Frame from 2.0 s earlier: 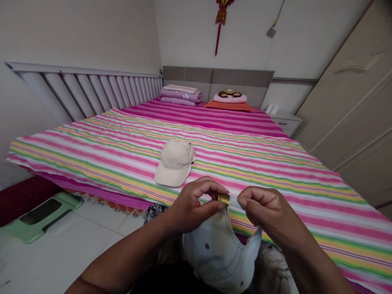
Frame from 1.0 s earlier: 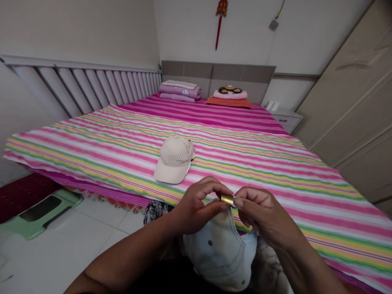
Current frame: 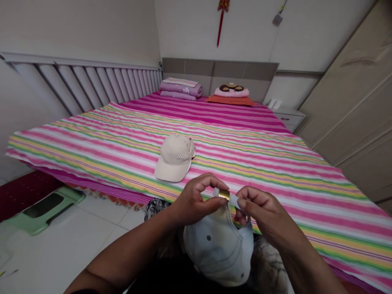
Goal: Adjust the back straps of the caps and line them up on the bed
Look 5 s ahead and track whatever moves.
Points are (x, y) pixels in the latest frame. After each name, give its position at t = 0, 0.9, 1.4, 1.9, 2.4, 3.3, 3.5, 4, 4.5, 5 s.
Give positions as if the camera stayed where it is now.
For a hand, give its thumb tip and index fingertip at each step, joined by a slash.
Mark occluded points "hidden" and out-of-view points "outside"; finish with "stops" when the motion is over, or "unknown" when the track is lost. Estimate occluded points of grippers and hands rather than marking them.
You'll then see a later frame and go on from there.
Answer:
pale blue baseball cap: (218, 243) (218, 238) (218, 239) (217, 239) (223, 217) (238, 238) (234, 233) (231, 233) (230, 241) (233, 245)
left hand: (228, 203)/(228, 192) (233, 191)/(223, 196) (224, 189)/(223, 194) (225, 179)/(221, 185) (225, 168)/(219, 172) (240, 190)/(234, 181) (238, 190)/(235, 181) (237, 192)/(236, 184) (235, 189)/(226, 181) (233, 194)/(222, 196)
right hand: (235, 198)/(236, 205) (225, 200)/(229, 193) (228, 203)/(234, 205) (225, 196)/(233, 197) (244, 167)/(234, 180) (243, 183)/(247, 191) (241, 183)/(245, 191) (239, 184)/(244, 191) (229, 198)/(227, 195) (233, 202)/(235, 203)

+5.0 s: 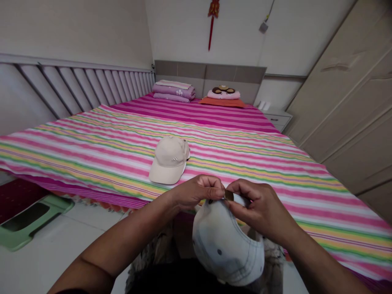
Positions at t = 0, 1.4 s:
pale blue baseball cap: (227, 243) (237, 236)
left hand: (226, 193)/(217, 196) (227, 185)/(222, 192)
right hand: (226, 201)/(229, 202) (262, 189)/(258, 196)

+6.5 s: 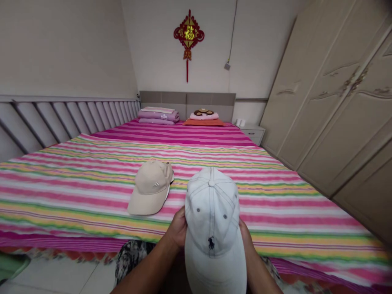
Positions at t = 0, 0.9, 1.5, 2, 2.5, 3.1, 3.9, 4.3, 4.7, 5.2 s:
pale blue baseball cap: (214, 225) (234, 213) (249, 181) (247, 189) (246, 191) stops
beige baseball cap: (151, 186) (151, 186) (151, 186) (151, 186) (151, 186) (151, 186) (152, 186) (152, 185) (150, 182) (145, 175)
left hand: (196, 205)/(210, 207) (213, 192)/(222, 193) (232, 172)/(234, 171) (236, 193)/(234, 187) (235, 197)/(234, 192) (206, 223)/(206, 213) (146, 211)/(145, 212) (147, 211)/(146, 210) (138, 204)/(138, 203) (131, 194)/(130, 191)
right hand: (230, 206)/(219, 206) (256, 243)/(247, 223) (263, 202)/(263, 199) (262, 205)/(264, 207) (265, 208)/(265, 214) (244, 226)/(248, 216) (219, 265)/(213, 261) (215, 267)/(209, 265) (213, 265)/(208, 263) (209, 264)/(204, 264)

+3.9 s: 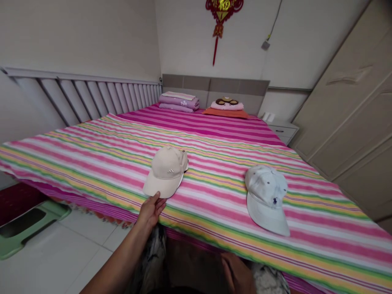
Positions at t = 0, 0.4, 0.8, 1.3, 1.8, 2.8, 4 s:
beige baseball cap: (167, 171) (166, 170) (165, 167) (161, 159) (192, 188) (215, 240) (209, 255)
left hand: (159, 194)/(158, 194) (160, 193)/(159, 193) (153, 185)/(152, 184) (147, 176)/(146, 173) (183, 227)/(186, 215) (183, 204)/(191, 200) (185, 208)/(186, 204)
right hand: (225, 262)/(220, 256) (221, 262)/(215, 258) (219, 260)/(214, 257) (216, 258)/(211, 257) (223, 212)/(210, 197) (253, 232)/(240, 210) (264, 259)/(248, 242)

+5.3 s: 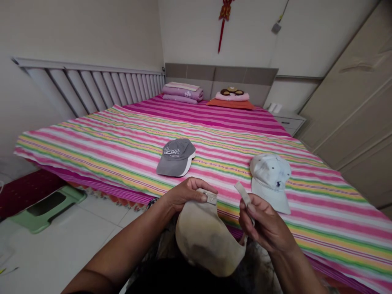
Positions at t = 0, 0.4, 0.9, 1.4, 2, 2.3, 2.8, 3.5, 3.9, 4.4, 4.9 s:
left hand: (207, 200)/(214, 192) (202, 199)/(210, 191) (203, 200)/(210, 191) (207, 202)/(213, 193) (210, 202)/(214, 195) (212, 200)/(212, 195) (213, 210)/(215, 196) (214, 204)/(219, 193) (215, 204)/(218, 195) (213, 202)/(215, 193) (212, 201)/(214, 193)
right hand: (247, 203)/(242, 208) (232, 201)/(230, 211) (226, 205)/(227, 216) (225, 206)/(226, 212) (225, 205)/(227, 214) (226, 202)/(229, 210) (226, 200)/(228, 209) (223, 201)/(225, 210) (226, 202)/(229, 208) (224, 203)/(224, 207) (223, 201)/(222, 207)

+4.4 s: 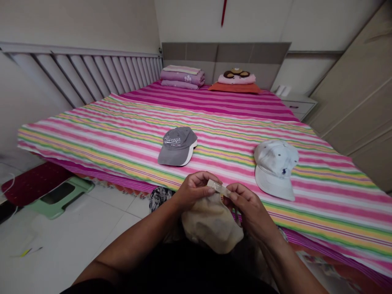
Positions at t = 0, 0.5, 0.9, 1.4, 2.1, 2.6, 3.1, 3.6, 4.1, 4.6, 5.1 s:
left hand: (216, 191)/(217, 182) (214, 190)/(216, 182) (214, 190)/(217, 181) (216, 190)/(218, 182) (214, 189)/(216, 180) (217, 192)/(219, 182) (215, 190)/(217, 181) (215, 191)/(217, 182) (217, 194)/(220, 186) (220, 198)/(223, 188) (204, 171)/(218, 176)
right hand: (227, 192)/(227, 196) (226, 190)/(225, 196) (224, 190)/(227, 198) (225, 187)/(227, 194) (224, 190)/(226, 199) (223, 183)/(220, 200) (223, 190)/(224, 193) (225, 194)/(230, 191) (222, 192)/(228, 191) (219, 191)/(225, 190) (218, 193)/(229, 192)

